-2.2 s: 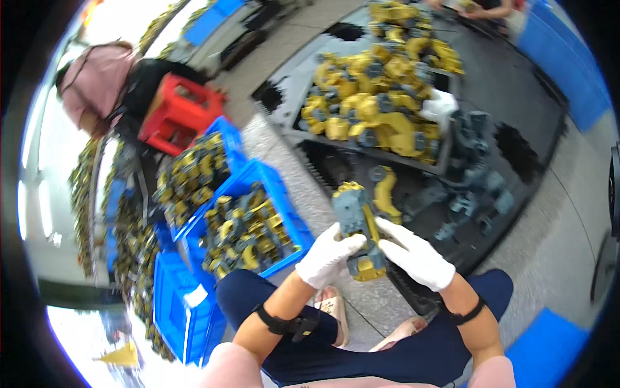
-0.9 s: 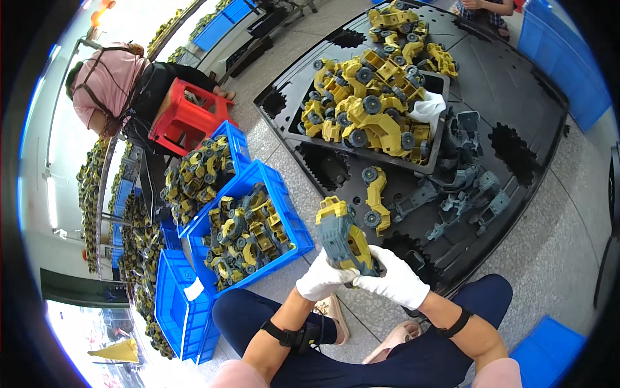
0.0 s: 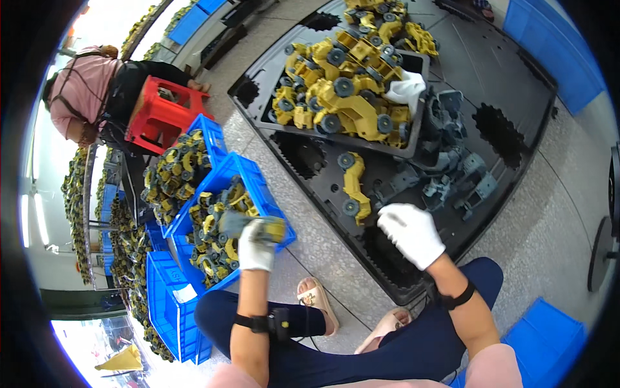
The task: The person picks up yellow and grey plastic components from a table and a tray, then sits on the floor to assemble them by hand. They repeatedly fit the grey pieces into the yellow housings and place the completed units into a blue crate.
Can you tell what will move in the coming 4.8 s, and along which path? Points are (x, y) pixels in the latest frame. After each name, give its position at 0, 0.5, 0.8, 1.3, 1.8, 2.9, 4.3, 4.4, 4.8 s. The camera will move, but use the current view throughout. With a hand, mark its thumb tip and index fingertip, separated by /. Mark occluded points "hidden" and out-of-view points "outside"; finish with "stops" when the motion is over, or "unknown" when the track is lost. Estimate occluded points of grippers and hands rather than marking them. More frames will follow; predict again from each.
yellow and grey toy truck: (252, 228) (251, 213) hidden hidden hidden hidden hidden hidden hidden
yellow toy truck body: (355, 186) (355, 186) (355, 186) (340, 199) (348, 229) (368, 216) (362, 223) (362, 222) (374, 215)
grey plastic truck shell: hidden hidden hidden (415, 195) (427, 206) (422, 212) (380, 247) (380, 246) (393, 229)
left hand: (259, 223)/(263, 217) (252, 210)/(248, 207) (361, 189)/(335, 175) (338, 194)/(335, 193) (342, 217)/(349, 210) (366, 230)/(391, 207) (366, 211)/(379, 211) (368, 215)/(382, 215) (374, 260)/(398, 219)
right hand: (385, 224)/(386, 216) (398, 249)/(398, 241) (395, 244)/(396, 240) (430, 219)/(431, 198) (442, 214)/(442, 205) (404, 236)/(412, 214) (352, 261)/(371, 244) (351, 262)/(369, 246) (367, 241)/(391, 228)

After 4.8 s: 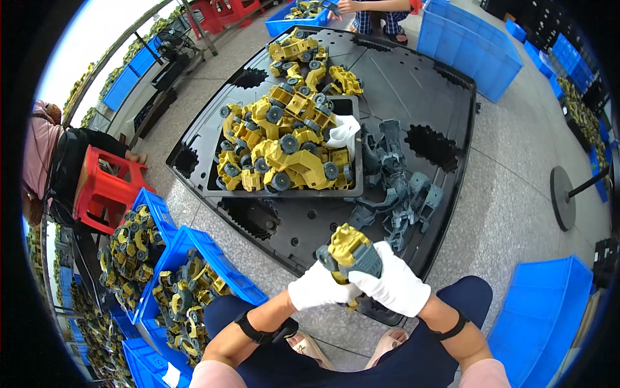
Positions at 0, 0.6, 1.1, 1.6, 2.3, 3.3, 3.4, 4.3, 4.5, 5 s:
yellow toy truck body: (346, 256) (308, 246) (193, 301) (188, 303) hidden hidden hidden hidden hidden hidden
grey plastic truck shell: (365, 262) (322, 255) (198, 303) hidden hidden hidden hidden hidden hidden hidden
yellow toy truck body: (304, 169) (304, 169) (304, 169) (304, 169) (304, 169) (334, 147) (339, 147) (370, 248) (359, 245) (347, 238)
grey plastic truck shell: (360, 217) (360, 217) (360, 217) (360, 217) (354, 245) (410, 238) (411, 238) (417, 229) (407, 242) (394, 254)
left hand: (359, 294)/(366, 252) (310, 247)/(318, 241) (181, 293)/(192, 291) (191, 309)/(182, 301) (290, 174)/(307, 145) (332, 149)/(301, 136) (331, 151)/(301, 135) (380, 265)/(382, 237) (369, 262)/(374, 231) (357, 267)/(356, 230)
right hand: (349, 279)/(364, 262) (347, 251)/(357, 214) (408, 197)/(404, 188) (321, 261)/(320, 238) (348, 263)/(348, 238) (402, 220)/(388, 206) (401, 222)/(388, 205) (396, 249)/(407, 198) (387, 260)/(395, 212) (374, 275)/(387, 225)

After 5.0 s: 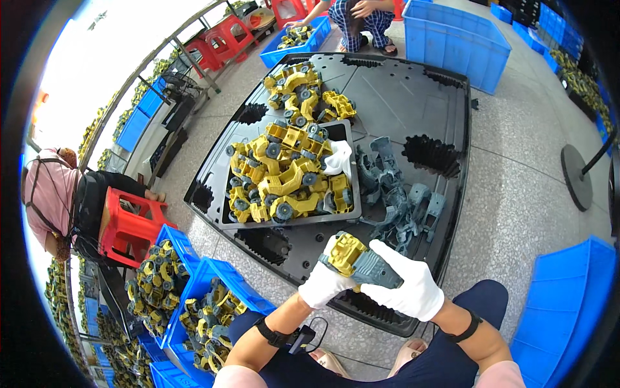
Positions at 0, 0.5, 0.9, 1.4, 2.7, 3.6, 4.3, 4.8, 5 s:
yellow toy truck body: (346, 257) (344, 257) (342, 267) (339, 272) (189, 320) hidden hidden hidden hidden
grey plastic truck shell: (375, 271) (371, 271) (367, 282) (363, 286) hidden hidden hidden hidden hidden
yellow toy truck body: (288, 179) (288, 179) (288, 179) (288, 179) (288, 179) (293, 179) (305, 191) (345, 279) (343, 277)
grey plastic truck shell: (432, 213) (432, 213) (432, 213) (432, 213) (432, 213) (458, 210) (393, 243) (377, 257) (369, 265)
left hand: (361, 284)/(357, 249) (356, 278)/(346, 244) (361, 284)/(347, 252) (358, 291)/(350, 259) (182, 317)/(181, 317) (285, 189)/(283, 177) (305, 205)/(288, 183) (352, 285)/(359, 259) (355, 286)/(360, 254)
right hand: (368, 290)/(377, 242) (365, 292)/(372, 243) (360, 303)/(368, 253) (356, 306)/(366, 254) (449, 201)/(457, 191) (460, 201)/(463, 186) (398, 243)/(388, 216) (365, 279)/(375, 232) (355, 288)/(373, 238)

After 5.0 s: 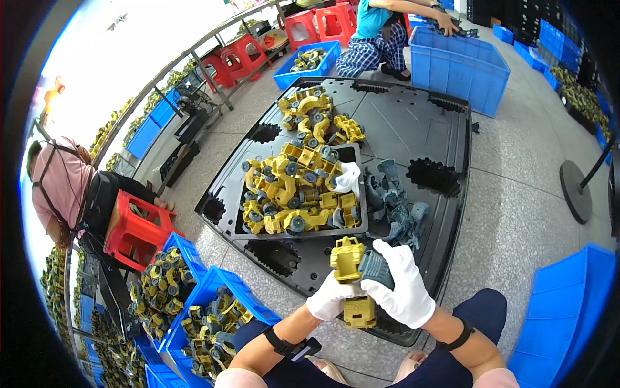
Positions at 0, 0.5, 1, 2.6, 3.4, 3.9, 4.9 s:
yellow toy truck body: (353, 281) (350, 268) (351, 270) (351, 287) (180, 298) hidden hidden
grey plastic truck shell: (376, 272) (377, 274) (379, 283) (369, 275) (184, 297) hidden hidden
left hand: (362, 291)/(368, 262) (372, 287)/(349, 246) (367, 287)/(348, 247) (346, 278)/(349, 256) (167, 290)/(170, 296) (181, 322)/(188, 332) (310, 226)/(294, 211)
right hand: (363, 290)/(381, 244) (363, 290)/(377, 252) (365, 301)/(377, 258) (362, 280)/(368, 251) (431, 220)/(436, 215) (406, 245)/(415, 248) (418, 234)/(428, 215)

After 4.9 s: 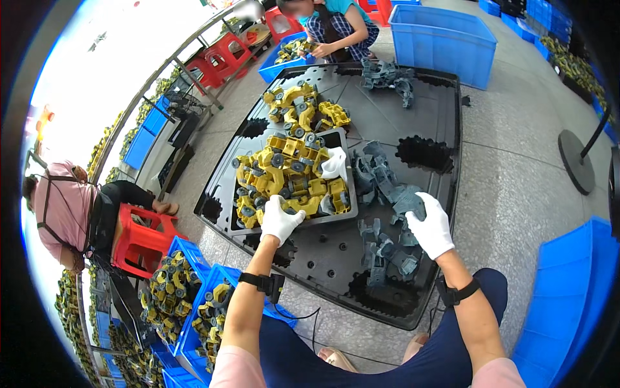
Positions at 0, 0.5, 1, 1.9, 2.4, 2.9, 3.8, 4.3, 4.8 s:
yellow toy truck body: (303, 207) (354, 235) (353, 269) (326, 252) (329, 259) (344, 269) (203, 340) hidden hidden
grey plastic truck shell: (411, 208) (390, 222) (364, 241) (354, 264) (353, 274) (357, 254) hidden hidden hidden
yellow toy truck body: hidden (319, 188) (319, 188) (319, 188) (319, 188) (319, 188) (319, 188) (319, 188) (333, 186)
grey plastic truck shell: hidden hidden hidden (372, 240) (372, 240) (372, 240) (372, 240) (372, 240) (385, 243)
left hand: (303, 214)/(286, 201) (347, 259)/(328, 253) (354, 268)/(364, 249) (352, 266)/(324, 226) (354, 273)/(333, 236) (332, 248)/(348, 240) (193, 328)/(200, 337) (275, 223)/(270, 213) (334, 185)/(333, 178)
right hand: (411, 214)/(420, 194) (378, 227)/(381, 213) (352, 270)/(365, 239) (347, 280)/(358, 238) (341, 291)/(357, 245) (354, 251)/(360, 230) (397, 246)/(400, 239) (390, 261)/(398, 248) (388, 244)/(387, 226)

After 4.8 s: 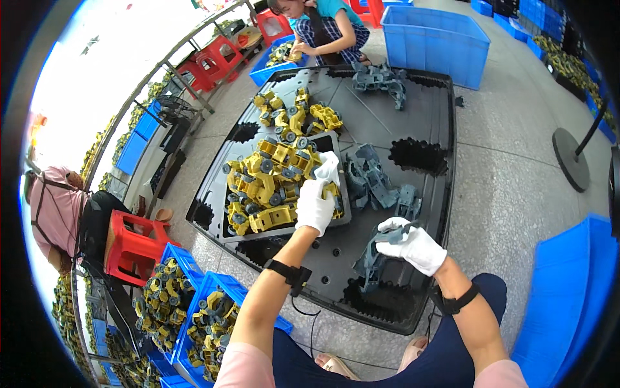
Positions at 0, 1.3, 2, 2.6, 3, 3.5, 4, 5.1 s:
yellow toy truck body: (325, 191) (347, 273) (314, 263) (343, 303) (324, 267) (327, 266) (323, 275) (321, 277)
grey plastic truck shell: (380, 250) (380, 260) (367, 262) (359, 264) (354, 263) (355, 274) (350, 285) (346, 284)
left hand: (327, 190)/(325, 183) (339, 293)/(339, 244) (310, 275)/(312, 240) (352, 300)/(361, 270) (341, 294)/(328, 252) (343, 293)/(329, 252) (345, 300)/(327, 260) (335, 306)/(326, 264)
right hand: (383, 251)/(382, 232) (386, 258)/(369, 247) (363, 261)/(362, 248) (359, 283)/(349, 258) (348, 286)/(359, 244) (349, 292)/(357, 247) (343, 307)/(351, 261) (337, 304)/(347, 259)

